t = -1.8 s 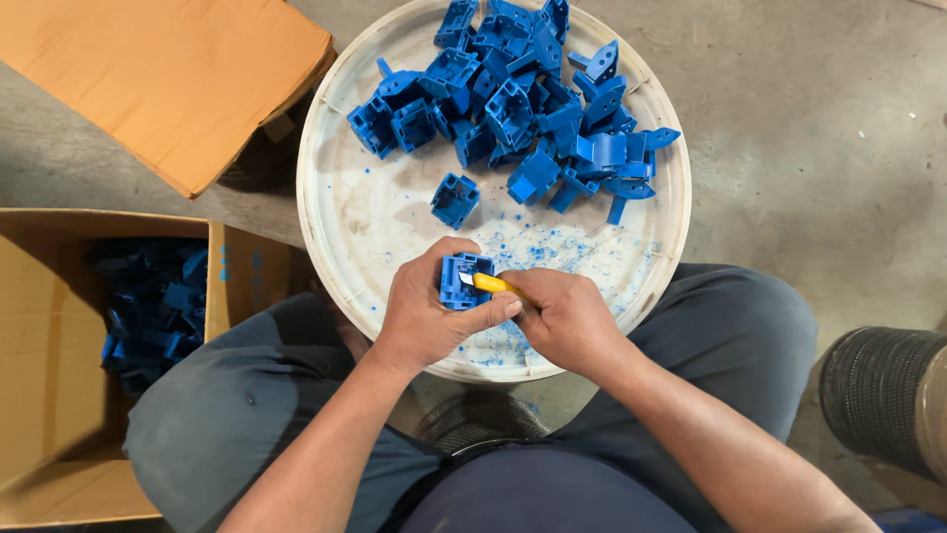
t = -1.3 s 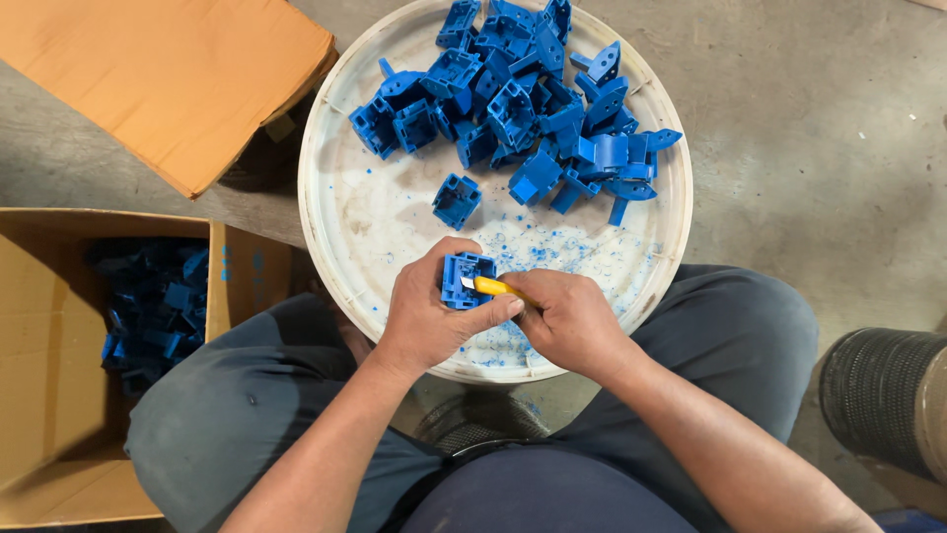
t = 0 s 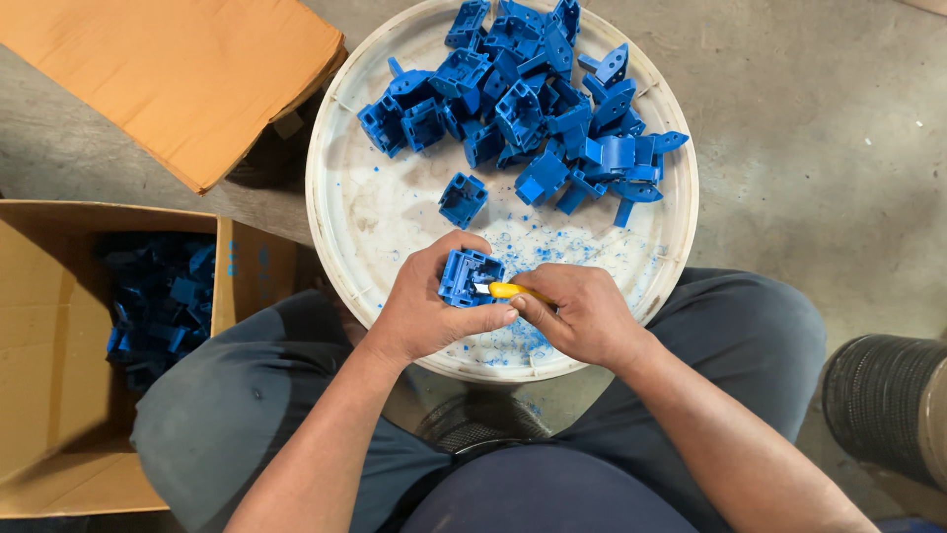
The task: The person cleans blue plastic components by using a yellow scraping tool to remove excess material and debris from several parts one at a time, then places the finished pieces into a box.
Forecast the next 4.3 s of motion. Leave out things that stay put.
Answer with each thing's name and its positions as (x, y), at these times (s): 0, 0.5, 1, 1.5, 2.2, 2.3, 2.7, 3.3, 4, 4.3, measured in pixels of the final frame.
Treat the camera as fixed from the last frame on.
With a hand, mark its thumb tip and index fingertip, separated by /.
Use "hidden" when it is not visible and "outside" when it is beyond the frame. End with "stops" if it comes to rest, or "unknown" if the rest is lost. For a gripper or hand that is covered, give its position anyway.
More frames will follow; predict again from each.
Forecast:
blue plastic component: (469, 278) (469, 276) (468, 276) (468, 272) (473, 280) (473, 280) (472, 283) (469, 275) (475, 279) (442, 251)
yellow utility knife: (507, 290) (504, 288) (502, 287) (501, 278) (500, 280) (501, 281) (502, 280) (502, 276) stops
left hand: (511, 320)/(492, 264) (514, 318)/(493, 264) (512, 308)/(488, 263) (512, 296)/(484, 257) (490, 295)/(480, 252) (491, 297)/(481, 252) (493, 301)/(481, 260) (518, 293)/(480, 254) (518, 296)/(476, 246) (491, 265)/(451, 230)
right hand: (513, 303)/(512, 288) (510, 300)/(512, 283) (513, 300)/(509, 280) (512, 289)/(509, 279) (508, 284)/(513, 289) (508, 286)/(517, 294) (507, 287)/(504, 275) (518, 289)/(504, 265) (517, 278)/(512, 294) (518, 301)/(496, 256)

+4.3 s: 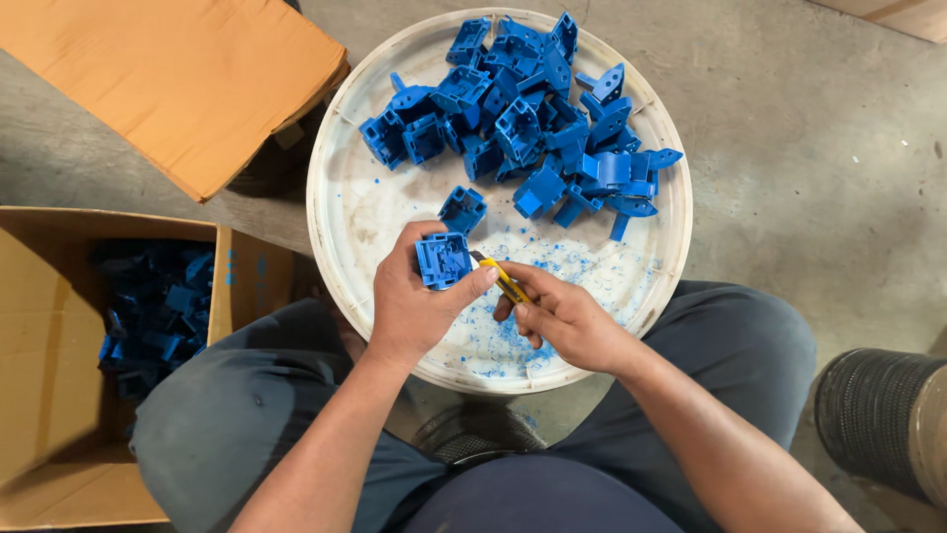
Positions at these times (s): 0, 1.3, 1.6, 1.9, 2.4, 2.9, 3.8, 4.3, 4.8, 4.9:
blue plastic component: (444, 261) (472, 281) (473, 282) (473, 282) (470, 281) (467, 280) (468, 283) (469, 289) stops
yellow utility knife: (503, 280) (500, 282) (498, 283) (496, 283) (488, 290) (505, 285) (499, 287) (498, 290) (494, 305) (494, 303)
left hand: (493, 274)/(453, 240) (517, 301)/(475, 248) (517, 302)/(477, 253) (518, 299)/(475, 255) (511, 303)/(481, 268) (510, 307)/(478, 257) (513, 310)/(485, 264) (504, 314)/(481, 263) (491, 321)/(487, 279) (491, 320)/(488, 271)
right hand: (518, 310)/(497, 266) (515, 294)/(500, 278) (516, 296)/(499, 279) (521, 300)/(499, 274) (508, 306)/(492, 282) (516, 298)/(506, 277) (519, 304)/(503, 271) (511, 304)/(502, 277) (505, 314)/(502, 315) (504, 312)/(495, 299)

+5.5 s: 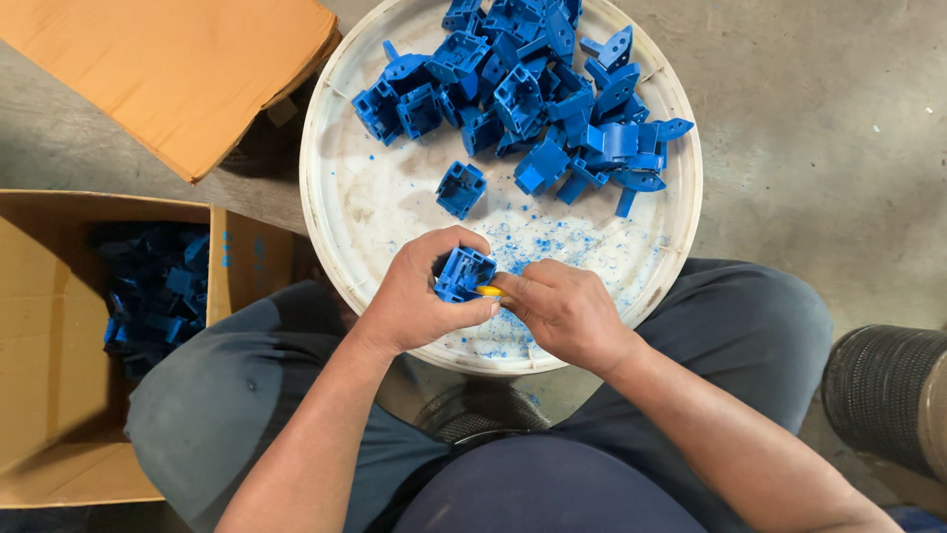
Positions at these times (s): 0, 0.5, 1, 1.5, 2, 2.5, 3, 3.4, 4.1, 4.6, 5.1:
blue plastic component: (463, 275) (466, 275) (471, 279) (471, 283) (470, 282) (466, 280) (463, 265) (438, 256) (491, 321) (477, 323) (491, 311)
yellow utility knife: (491, 292) (494, 291) (495, 288) (492, 289) (492, 292) (489, 300) (519, 267) (533, 247) (564, 272) (557, 301) (548, 306)
left hand: (493, 309)/(484, 261) (494, 312)/(488, 262) (492, 310)/(488, 257) (492, 310)/(487, 264) (494, 316)/(488, 266) (493, 319)/(489, 268) (501, 318)/(484, 244) (472, 285)/(435, 229) (541, 359)/(494, 290) (507, 342)/(468, 291) (490, 375)/(440, 284)
right hand: (504, 307)/(496, 281) (504, 302)/(499, 286) (503, 294)/(514, 301) (500, 296)/(510, 301) (500, 303)/(504, 297) (501, 315)/(500, 293) (526, 275)/(516, 267) (535, 258)/(530, 244) (552, 294)/(544, 269) (547, 324)/(531, 300) (522, 324)/(512, 282)

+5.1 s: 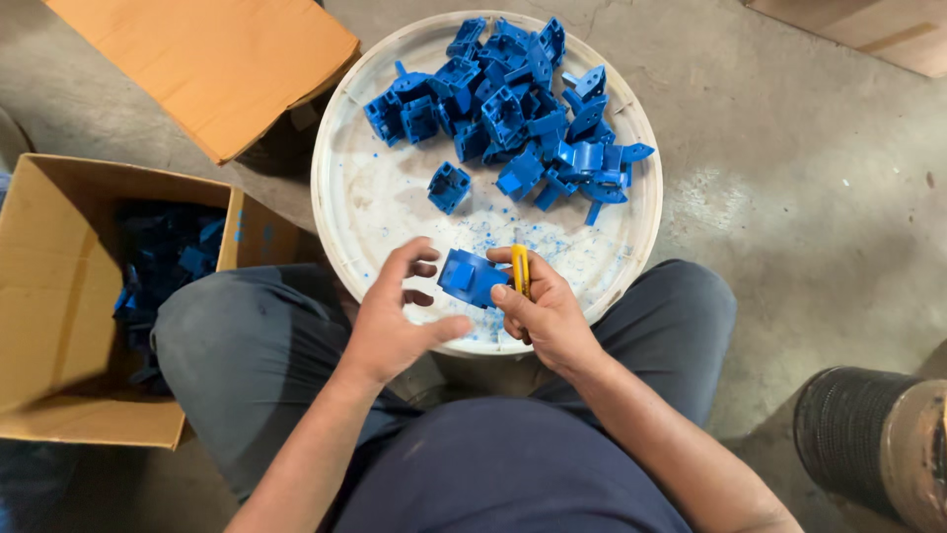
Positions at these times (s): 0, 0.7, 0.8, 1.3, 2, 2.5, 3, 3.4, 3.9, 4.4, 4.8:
blue plastic component: (472, 278) (440, 305) (441, 304) (461, 313) (466, 321) (442, 292) (444, 290) (442, 292) (426, 284) (453, 309) (453, 298)
yellow utility knife: (521, 278) (489, 294) (485, 299) (496, 308) (498, 316) (499, 305) (493, 306) (490, 310) (496, 302) (508, 291) (510, 299)
left hand: (465, 322)/(432, 244) (451, 281)/(448, 274) (454, 284)/(450, 275) (469, 294)/(466, 285) (474, 299)/(471, 292) (457, 283)/(443, 269) (453, 277)/(437, 261) (453, 277)/(438, 261) (435, 259)/(425, 260) (440, 264)/(452, 254) (442, 265)/(452, 265)
right hand: (498, 289)/(493, 257) (496, 304)/(482, 281) (490, 310)/(472, 288) (465, 334)/(484, 304) (468, 328)/(505, 324) (464, 326)/(500, 323) (458, 325)/(502, 319) (461, 321)/(500, 321) (467, 321)/(487, 305) (475, 305)/(480, 291) (487, 303)/(480, 287)

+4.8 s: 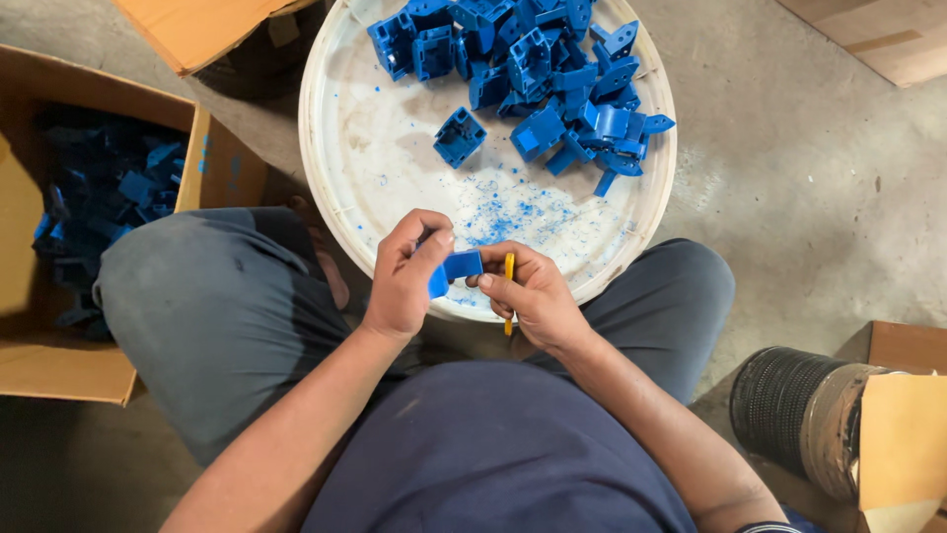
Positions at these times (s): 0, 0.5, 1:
right hand: (485, 280)/(477, 261) (455, 299)/(486, 271) (478, 300)/(505, 299)

